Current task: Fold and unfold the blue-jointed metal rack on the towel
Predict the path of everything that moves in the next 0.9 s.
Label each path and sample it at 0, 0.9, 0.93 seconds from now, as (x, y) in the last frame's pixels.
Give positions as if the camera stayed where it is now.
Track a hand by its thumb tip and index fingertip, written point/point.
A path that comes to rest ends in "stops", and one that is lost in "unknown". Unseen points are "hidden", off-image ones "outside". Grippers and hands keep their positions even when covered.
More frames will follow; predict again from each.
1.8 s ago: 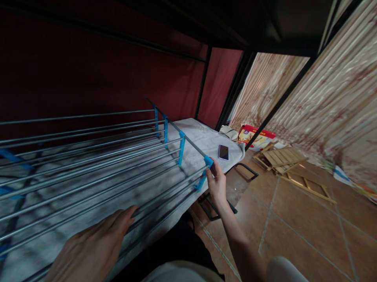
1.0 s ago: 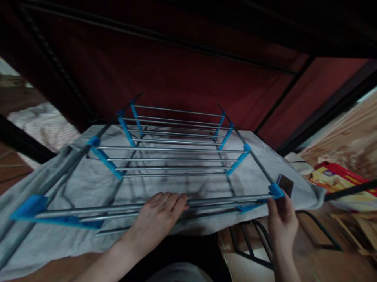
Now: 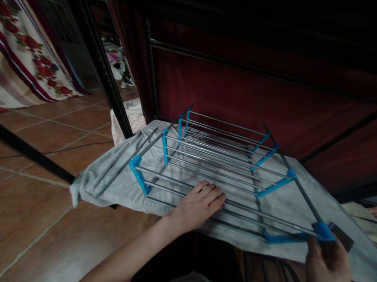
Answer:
left hand: (217, 207)/(224, 199) (171, 219)/(177, 212) (165, 217)/(170, 210)

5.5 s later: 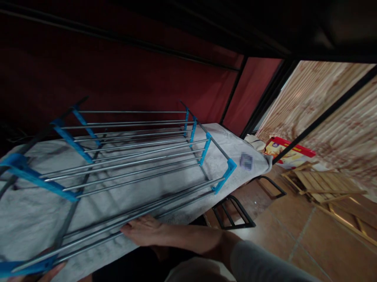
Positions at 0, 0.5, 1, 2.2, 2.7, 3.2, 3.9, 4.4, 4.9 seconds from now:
metal rack with blue joints: (141, 168) (141, 173) (140, 175) (150, 172) (152, 173) (142, 175) (145, 169) (143, 169) (141, 170)
right hand: (130, 234)/(128, 232) (131, 234)/(129, 231) (127, 236)/(126, 233) (129, 237)/(127, 235) (129, 238)/(128, 236) (162, 220)/(157, 216) (219, 194)/(215, 188) (217, 194)/(215, 190) (214, 195)/(214, 191)

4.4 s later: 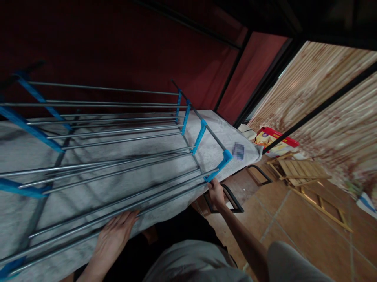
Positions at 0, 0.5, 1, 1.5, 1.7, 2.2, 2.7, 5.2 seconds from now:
metal rack with blue joints: (127, 161) (125, 161) (125, 161) (125, 162) (125, 162) (125, 162) (126, 161) (139, 162)
left hand: (135, 222)/(139, 214) (134, 221)/(137, 212) (134, 222)/(138, 212) (133, 222)/(138, 211) (133, 222)/(138, 212) (134, 221)/(138, 212) (133, 222)/(137, 213) outside/(3, 277)

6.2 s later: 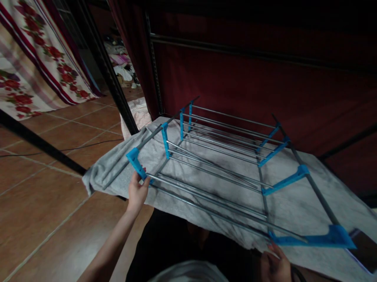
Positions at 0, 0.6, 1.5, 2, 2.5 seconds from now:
left hand: (150, 177)/(144, 169) (150, 173)/(143, 164) (148, 168)/(146, 166) stops

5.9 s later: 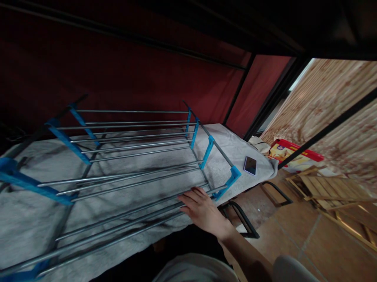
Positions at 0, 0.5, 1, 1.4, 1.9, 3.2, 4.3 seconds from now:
metal rack with blue joints: (141, 172) (145, 175) (145, 168) (147, 163) (143, 161) (142, 164) (143, 164)
loose silver metal rod: (135, 174) (135, 174) (137, 173) (141, 171) (136, 158) (137, 165) (137, 165)
right hand: (182, 208)/(178, 200) (233, 157)/(231, 151) (224, 160)/(221, 151) (217, 156)/(216, 145) (217, 154)/(216, 144) (213, 149)/(206, 142) (213, 149)/(205, 141)

